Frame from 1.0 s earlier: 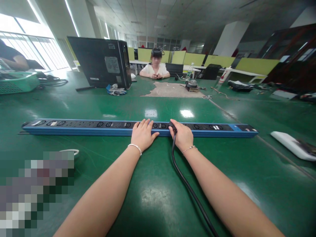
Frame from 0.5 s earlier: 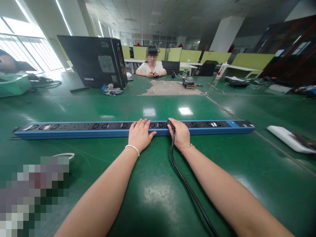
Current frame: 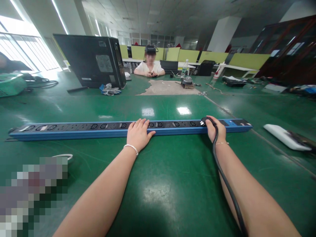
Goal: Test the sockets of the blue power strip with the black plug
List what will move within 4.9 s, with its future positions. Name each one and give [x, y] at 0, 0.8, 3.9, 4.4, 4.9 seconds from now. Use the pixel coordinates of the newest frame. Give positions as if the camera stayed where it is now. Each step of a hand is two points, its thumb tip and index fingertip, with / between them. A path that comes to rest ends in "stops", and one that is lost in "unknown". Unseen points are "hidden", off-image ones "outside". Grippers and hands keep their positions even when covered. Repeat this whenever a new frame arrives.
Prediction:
black plug with cable: [205, 120] [202, 122] [226, 120] stops
right hand: [208, 121]/[207, 118] [200, 124]/[200, 120] [228, 120]/[228, 117] [225, 122]/[224, 120] [226, 122]/[225, 121]

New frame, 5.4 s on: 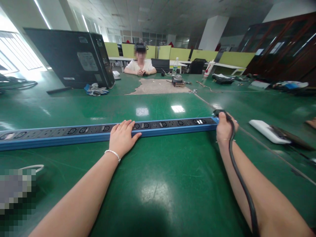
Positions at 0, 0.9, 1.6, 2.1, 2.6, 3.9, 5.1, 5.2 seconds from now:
black plug with cable: [206, 119] [191, 120] [190, 121] [175, 120] [156, 121] [155, 124] [127, 123] [126, 125]
left hand: [140, 133]/[135, 123] [140, 133]/[135, 123] [139, 133]/[134, 123] [140, 133]/[135, 123] [140, 133]/[135, 123] [127, 135]/[117, 122] [126, 132]/[118, 123] [124, 131]/[118, 123]

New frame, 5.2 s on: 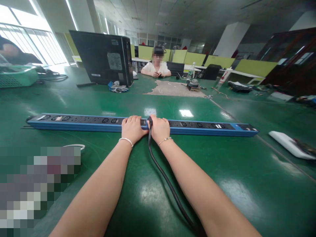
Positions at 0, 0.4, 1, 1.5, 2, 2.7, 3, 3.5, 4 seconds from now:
black plug with cable: [150, 120] [150, 122] [150, 120] [149, 120] [149, 120] [148, 121] [149, 119] [123, 108] [120, 117]
left hand: [148, 126]/[142, 118] [148, 127]/[142, 118] [154, 120]/[152, 121] [153, 119]/[151, 120] [154, 119]/[150, 119] [154, 119]/[148, 116] [154, 118]/[149, 118] [128, 107]/[122, 108] [124, 115]/[119, 116]
right hand: [149, 121]/[150, 117] [151, 126]/[149, 117] [165, 134]/[164, 122] [166, 131]/[171, 119] stops

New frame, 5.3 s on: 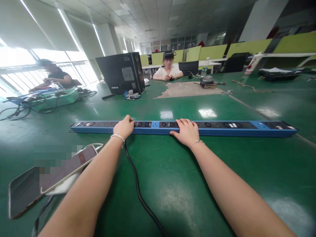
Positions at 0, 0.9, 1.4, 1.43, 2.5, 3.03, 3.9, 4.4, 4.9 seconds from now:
black plug with cable: [131, 122] [146, 122] [152, 121] [153, 121] [155, 122] [155, 125] [153, 123] [156, 110] [187, 126]
left hand: [134, 122]/[132, 122] [147, 121]/[145, 123] [152, 120]/[149, 122] [153, 119]/[150, 121] [158, 122]/[153, 120] [152, 125]/[152, 119] [150, 127]/[152, 122] [154, 129]/[151, 122] [158, 134]/[152, 122]
right hand: [171, 131]/[176, 121] [171, 130]/[176, 121] [171, 130]/[176, 121] [171, 130]/[176, 121] [171, 131]/[176, 121] [173, 128]/[172, 123] [154, 125]/[153, 123] [154, 113]/[157, 110] [184, 126]/[186, 124]

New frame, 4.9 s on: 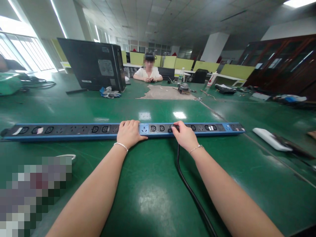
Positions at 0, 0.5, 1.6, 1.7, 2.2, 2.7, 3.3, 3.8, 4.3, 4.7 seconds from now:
black plug with cable: [175, 127] [172, 125] [202, 126] [205, 126] [202, 126] [210, 122] [224, 125] [224, 125] [224, 126] [235, 126]

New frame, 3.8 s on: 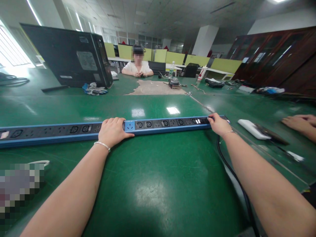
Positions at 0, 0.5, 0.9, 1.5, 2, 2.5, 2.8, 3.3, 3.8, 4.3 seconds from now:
black plug with cable: [210, 118] [211, 119] [221, 118] [214, 119] [217, 114] [211, 117] [211, 118] [209, 119] [209, 120] [196, 119]
right hand: [208, 119]/[209, 117] [212, 117]/[211, 116] [222, 117]/[221, 116] [214, 118]/[214, 117] [217, 114]/[216, 113] [211, 117]/[210, 116] [210, 117]/[210, 116] [207, 118]/[208, 117] [209, 118]/[208, 118] [200, 116]/[198, 115]

